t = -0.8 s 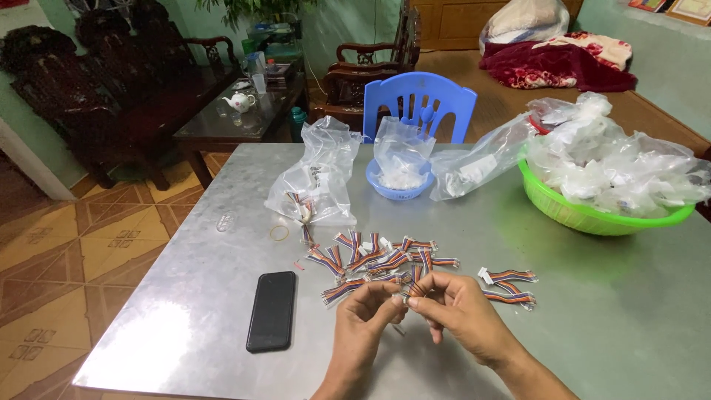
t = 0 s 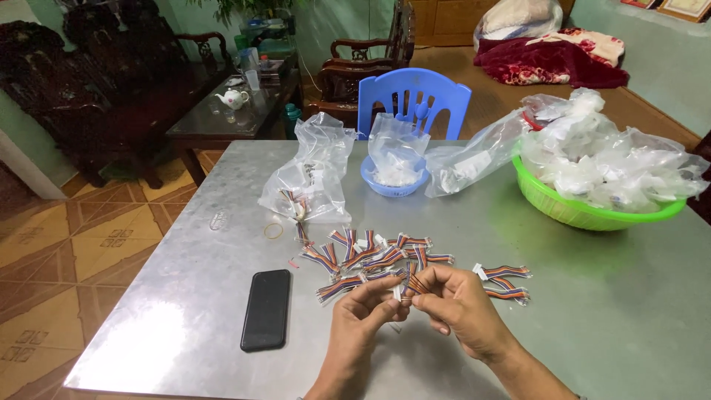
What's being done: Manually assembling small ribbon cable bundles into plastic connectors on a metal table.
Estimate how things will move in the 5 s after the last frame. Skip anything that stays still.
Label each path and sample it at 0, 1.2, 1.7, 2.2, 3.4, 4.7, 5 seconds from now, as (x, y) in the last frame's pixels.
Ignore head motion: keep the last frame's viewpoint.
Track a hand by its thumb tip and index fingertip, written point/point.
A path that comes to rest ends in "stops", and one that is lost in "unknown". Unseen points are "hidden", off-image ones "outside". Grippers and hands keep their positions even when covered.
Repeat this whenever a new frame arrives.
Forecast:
left hand: (398, 301)/(401, 280) (399, 301)/(400, 284) (398, 294)/(400, 298) (403, 302)/(402, 281) stops

